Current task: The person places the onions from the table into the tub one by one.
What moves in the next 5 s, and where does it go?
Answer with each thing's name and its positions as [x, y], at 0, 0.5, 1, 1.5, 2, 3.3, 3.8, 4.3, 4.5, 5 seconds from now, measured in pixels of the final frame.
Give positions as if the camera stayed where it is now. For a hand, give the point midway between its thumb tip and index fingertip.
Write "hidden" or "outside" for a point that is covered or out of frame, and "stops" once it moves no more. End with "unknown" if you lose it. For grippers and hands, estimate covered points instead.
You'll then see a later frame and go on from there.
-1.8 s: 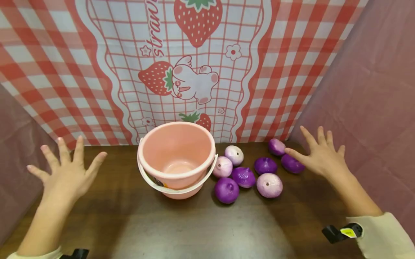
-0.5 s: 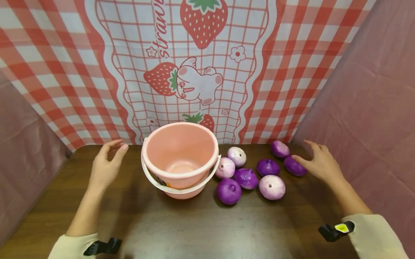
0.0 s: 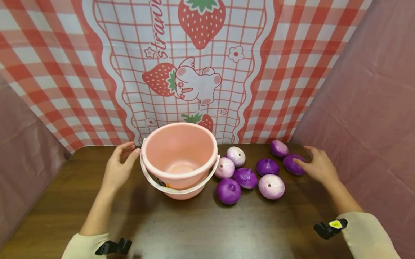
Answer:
purple onion: [294, 165] [294, 165] [295, 164] [294, 163] [295, 162] [293, 148] [287, 144] [279, 142] [275, 140] [264, 138]
right hand: [301, 152] [302, 159] [301, 161] [298, 161] [300, 161] [297, 146] [290, 142] [283, 140] [279, 139] [267, 136]

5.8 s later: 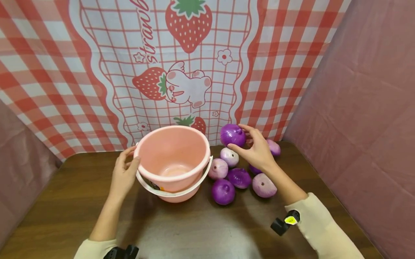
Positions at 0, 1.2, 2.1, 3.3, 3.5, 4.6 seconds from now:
purple onion: [233, 136] [207, 136] [188, 139] [173, 139] [171, 138] [167, 172]
right hand: [237, 135] [212, 136] [193, 138] [177, 137] [175, 137] [173, 140]

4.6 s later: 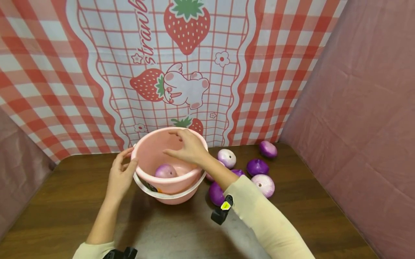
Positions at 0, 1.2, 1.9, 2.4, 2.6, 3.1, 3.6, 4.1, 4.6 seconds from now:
right hand: [171, 141] [197, 136] [218, 135] [233, 137] [236, 138] [250, 144] [260, 151] [263, 158] [262, 161]

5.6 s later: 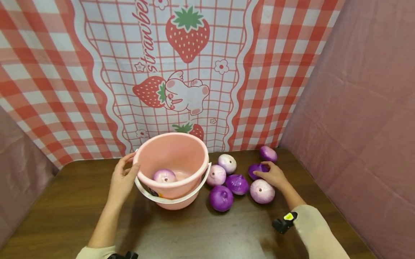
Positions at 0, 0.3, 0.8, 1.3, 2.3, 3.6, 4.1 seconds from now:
purple onion: [258, 171] [259, 171] [264, 169] [264, 163] [258, 155] [244, 146] [236, 143]
right hand: [262, 167] [262, 167] [266, 164] [268, 157] [261, 149] [246, 140] [239, 138]

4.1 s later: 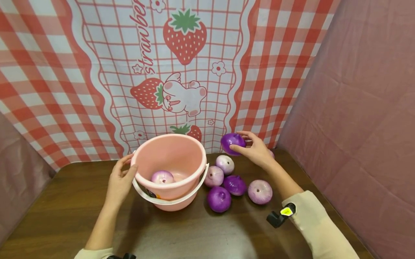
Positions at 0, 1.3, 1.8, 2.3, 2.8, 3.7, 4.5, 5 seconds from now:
purple onion: [233, 144] [219, 140] [212, 140] [204, 141] [198, 143] [185, 145] [178, 147] [174, 146]
right hand: [237, 139] [223, 135] [216, 135] [208, 135] [201, 138] [189, 141] [181, 143] [178, 142]

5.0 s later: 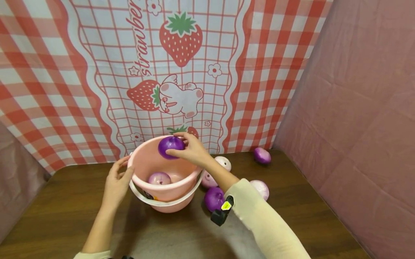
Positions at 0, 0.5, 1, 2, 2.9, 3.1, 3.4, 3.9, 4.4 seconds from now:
right hand: [175, 143] [171, 145] [170, 147] [175, 145] [195, 137] [200, 137] [207, 138] [218, 141] [228, 145]

